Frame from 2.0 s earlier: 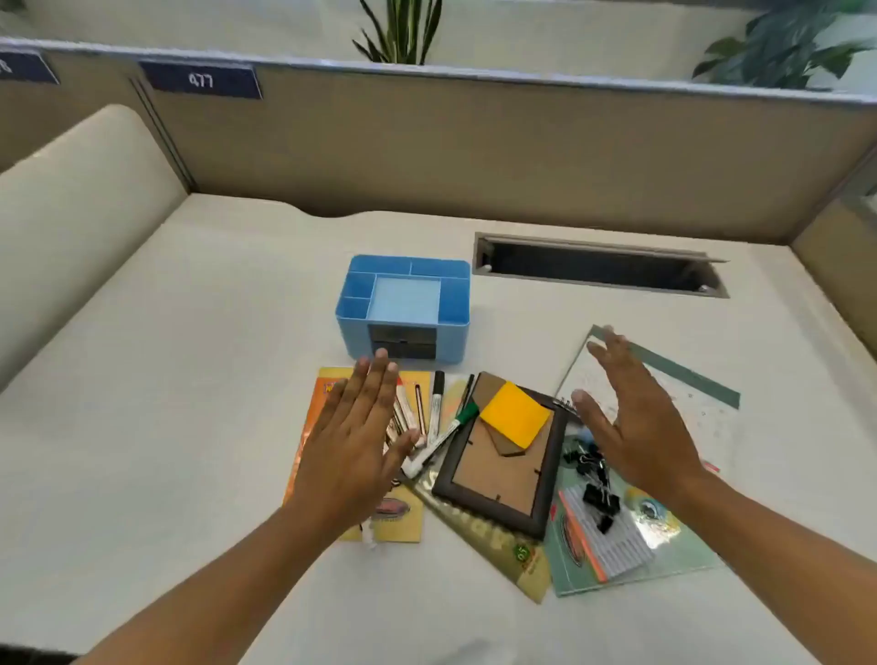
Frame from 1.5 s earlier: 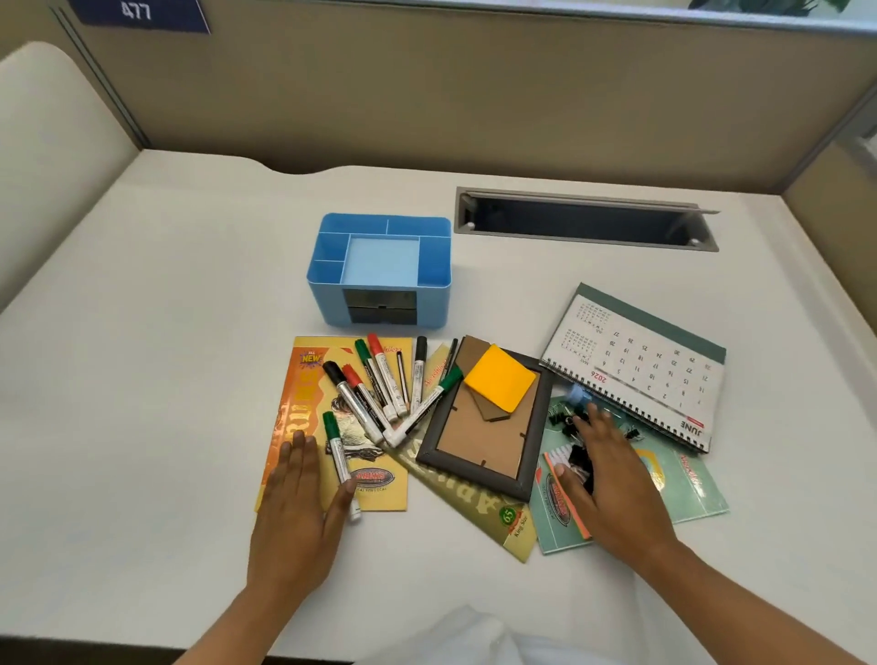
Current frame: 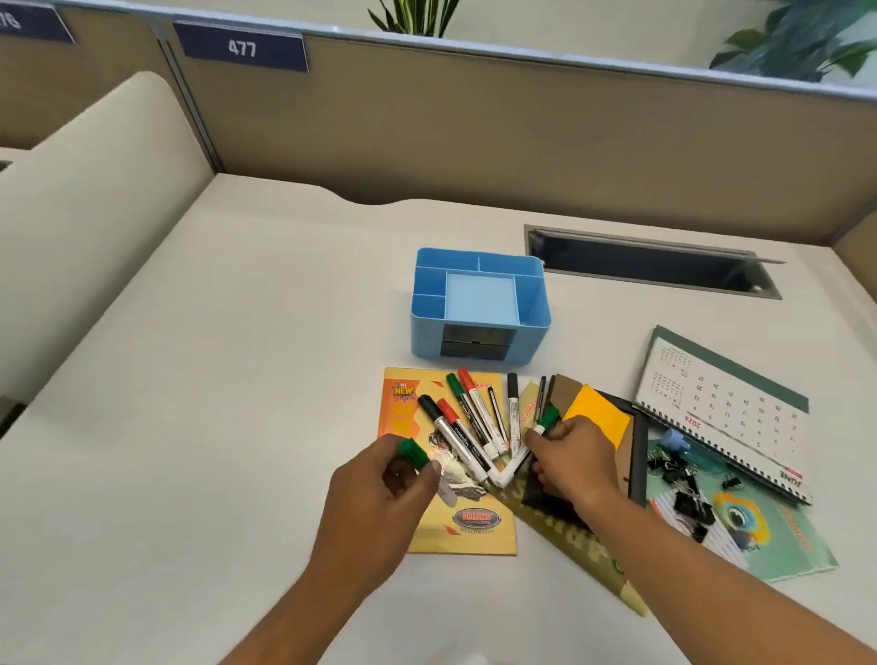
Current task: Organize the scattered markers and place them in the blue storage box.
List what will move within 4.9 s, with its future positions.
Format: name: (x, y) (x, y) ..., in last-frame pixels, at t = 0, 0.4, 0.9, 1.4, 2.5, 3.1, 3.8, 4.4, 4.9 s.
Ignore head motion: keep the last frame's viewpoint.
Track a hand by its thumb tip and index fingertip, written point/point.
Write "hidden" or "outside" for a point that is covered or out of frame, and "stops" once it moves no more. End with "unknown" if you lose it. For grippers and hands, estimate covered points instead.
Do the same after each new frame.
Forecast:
green-capped white marker: (414, 455) (423, 410) (523, 286) (523, 303) (528, 319) stops
green-capped white marker: (528, 447) (541, 428) (608, 303) (563, 305) (545, 320) stops
black-capped white marker: (452, 437) (452, 437) (452, 437) (452, 437) (452, 437) (460, 445) (430, 454) (483, 390) (534, 300)
black-capped white marker: (514, 413) (514, 413) (514, 413) (514, 413) (514, 413) (522, 415) (568, 422) (639, 399) (607, 313)
left hand: (434, 461)/(429, 469) (444, 416)/(451, 418) (531, 289)/(527, 268) (538, 298)/(533, 285) (452, 427)/(436, 436) (431, 390)/(425, 415) (403, 410)/(401, 433) (490, 403)/(493, 377) (545, 316)/(542, 293)
right hand: (524, 428)/(548, 438) (537, 417)/(563, 399) (599, 306)/(610, 290) (561, 309)/(566, 292) (556, 413)/(550, 408) (509, 435)/(532, 433) (562, 454)/(587, 462) (624, 390)/(607, 397) (609, 314)/(603, 295)

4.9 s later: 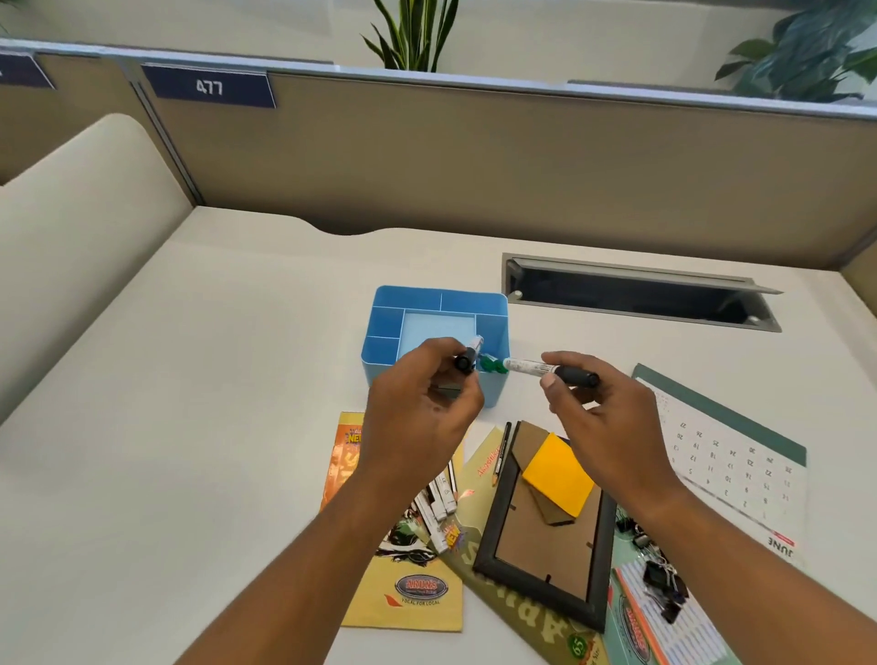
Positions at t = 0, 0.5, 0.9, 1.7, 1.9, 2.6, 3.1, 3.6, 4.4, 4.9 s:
black-capped white marker: (469, 357) (491, 354) stops
black-capped white marker: (551, 370) (519, 359) (507, 352) stops
red-capped white marker: (430, 521) (430, 521) (430, 521) (416, 496) (409, 503) (407, 527) (354, 510) (358, 501) (367, 478) (451, 329)
red-capped white marker: (445, 491) (445, 491) (445, 491) (445, 491) (445, 491) (445, 491) (445, 491) (440, 459) (466, 438) (540, 337)
left hand: (476, 377)/(471, 353) (500, 359)/(494, 341) (480, 381)/(475, 353) (441, 535)/(411, 565) (423, 540)/(400, 576) (396, 573)/(390, 564) (362, 525)/(361, 529) (375, 507)/(366, 524) (382, 479)/(380, 489) (464, 333)/(470, 316)
right hand: (551, 373)/(544, 351) (511, 362)/(512, 339) (520, 371)/(526, 338) (490, 505)/(488, 498) (491, 510)/(488, 503) (402, 499)/(411, 503) (381, 463)/(388, 483) (432, 450)/(447, 456) (454, 438)/(468, 443) (529, 342)/(533, 330)

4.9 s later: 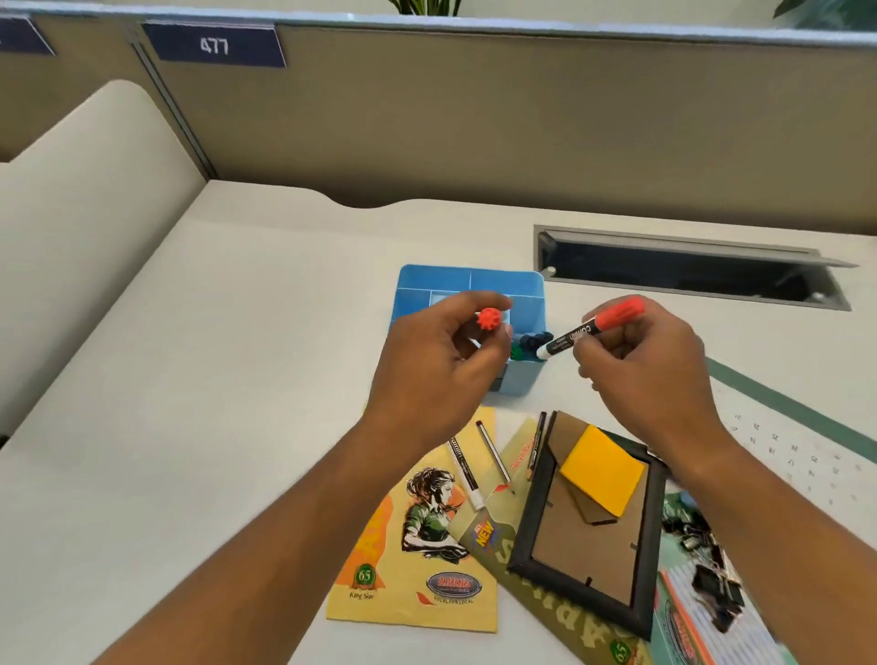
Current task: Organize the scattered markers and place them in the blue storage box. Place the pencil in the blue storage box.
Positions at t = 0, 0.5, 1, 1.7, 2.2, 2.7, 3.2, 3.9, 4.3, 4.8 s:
red-capped white marker: (489, 319) (531, 327) (518, 336) stops
red-capped white marker: (591, 326) (565, 319) (531, 331) stops
green-capped white marker: (465, 470) (465, 470) (465, 470) (446, 471) (526, 512) (541, 493) (586, 312) (544, 324) stops
dark pencil: (537, 441) (537, 441) (537, 441) (537, 441) (537, 441) (537, 441) (537, 441) (537, 441) (539, 438) (494, 456)
left hand: (506, 325)/(511, 305) (535, 325)/(524, 282) (464, 412)/(453, 412) (471, 497)/(448, 514) (514, 542)/(495, 539) (500, 516)/(485, 495) (422, 494)/(394, 454) stops
right hand: (577, 333)/(583, 319) (562, 324)/(571, 303) (571, 387)/(567, 366) (543, 568)/(528, 575) (536, 529)/(540, 529) (546, 486)/(549, 476) (594, 310)/(601, 292) (561, 425)/(557, 421) (535, 474)/(526, 435) (500, 447)/(505, 421)

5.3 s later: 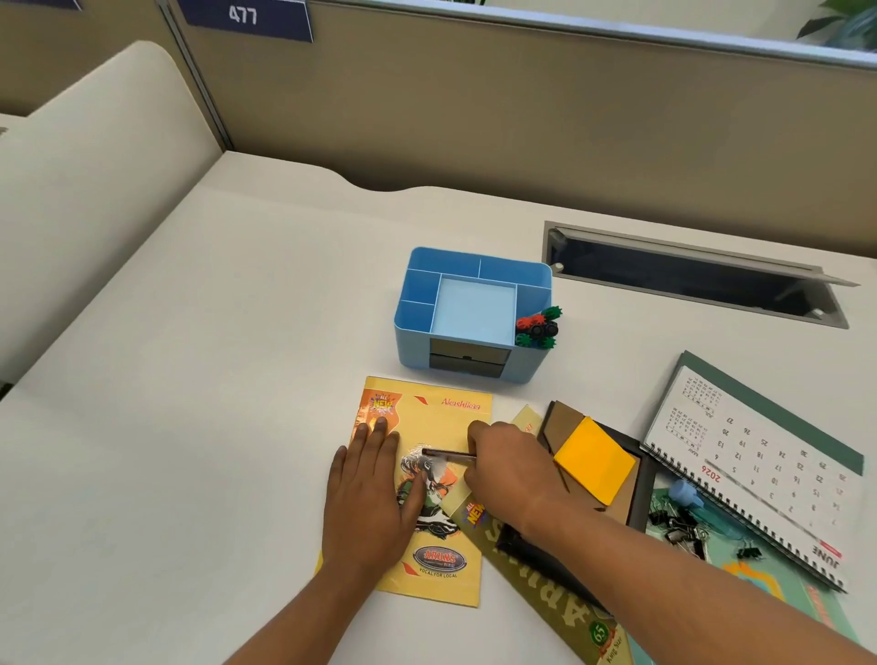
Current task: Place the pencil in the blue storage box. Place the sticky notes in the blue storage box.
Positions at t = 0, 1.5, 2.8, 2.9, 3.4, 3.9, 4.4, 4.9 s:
silver striped pencil: (451, 455) (450, 397) hidden hidden hidden hidden hidden hidden
dark pencil: (447, 452) (374, 366) (405, 315) stops
yellow sticky note pad: (595, 459) (595, 459) (595, 459) (595, 459) (595, 459) (595, 459) (611, 458) (632, 514)
left hand: (419, 470)/(395, 434) (364, 371)/(376, 353) (399, 407)/(400, 388) (404, 439)/(407, 416) (500, 536)/(501, 509) (611, 494)/(577, 446) (623, 488)/(576, 443) (632, 525)/(631, 544)
right hand: (477, 454)/(473, 445) (460, 407)/(461, 397) (431, 404)/(430, 399) (450, 449)/(445, 443) (561, 568)/(558, 562) (658, 618)/(659, 616) (768, 634)/(766, 634) (736, 641)/(737, 601)

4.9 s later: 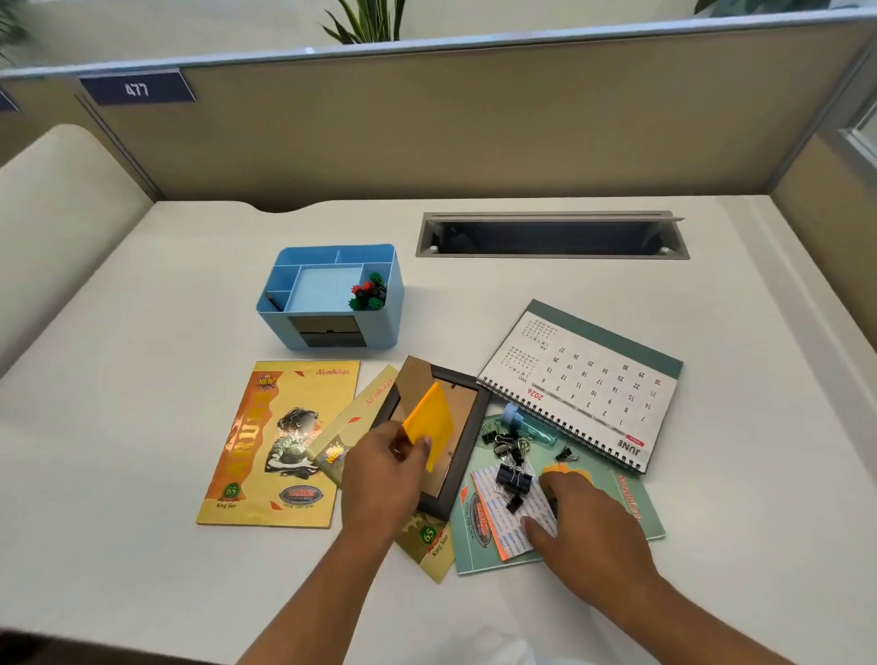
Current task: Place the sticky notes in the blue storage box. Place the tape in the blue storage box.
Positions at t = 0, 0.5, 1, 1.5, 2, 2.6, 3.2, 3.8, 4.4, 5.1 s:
yellow sticky note pad: (429, 424) (380, 480) (299, 450) (263, 388) (253, 343) (285, 234) (304, 256) stops
multicolour sticky note pad with printed backing: (513, 509) (507, 500) (507, 496) (457, 417) (339, 302) (349, 220) (367, 254) stops
left hand: (426, 432)/(421, 445) (368, 482)/(364, 487) (279, 444)/(276, 445) (241, 370)/(237, 358) (236, 316)/(225, 308) (248, 214)/(257, 207) (273, 264)/(269, 254) (297, 427)/(291, 387) (294, 472)/(299, 450) (294, 473)/(298, 446)
right hand: (519, 515)/(534, 487) (475, 539)/(542, 461) (507, 493)/(518, 475) (477, 425)/(486, 390) (360, 277)/(348, 256) (362, 209)/(358, 197) (378, 248)/(384, 237) (413, 424)/(414, 394) (426, 501)/(471, 466) (432, 505)/(462, 467)

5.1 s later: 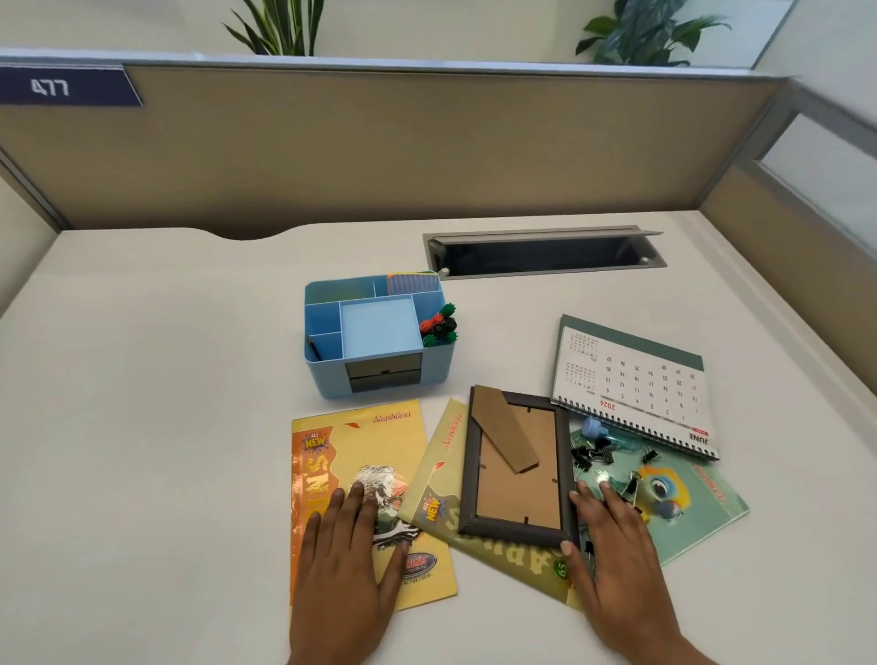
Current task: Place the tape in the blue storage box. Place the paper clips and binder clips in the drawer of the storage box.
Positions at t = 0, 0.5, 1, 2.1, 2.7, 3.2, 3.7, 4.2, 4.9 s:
clear blue tube with light blue cap: (610, 436) (603, 433) (604, 437) (465, 456) (315, 306) (325, 323) stops
left hand: (404, 543)/(376, 510) (402, 540)/(373, 514) (401, 541)/(375, 517) (434, 464)/(441, 436) (319, 306)/(300, 297) (342, 349)/(327, 333) (400, 521)/(383, 483) (399, 518)/(384, 488) (417, 434)/(399, 403)
right hand: (568, 537)/(571, 491) (608, 443)/(598, 429) (625, 446)/(612, 436) (468, 467)/(468, 439) (509, 545)/(503, 510) (500, 555)/(490, 489) (507, 587)/(512, 516) (511, 578)/(515, 511) (513, 579)/(515, 510)

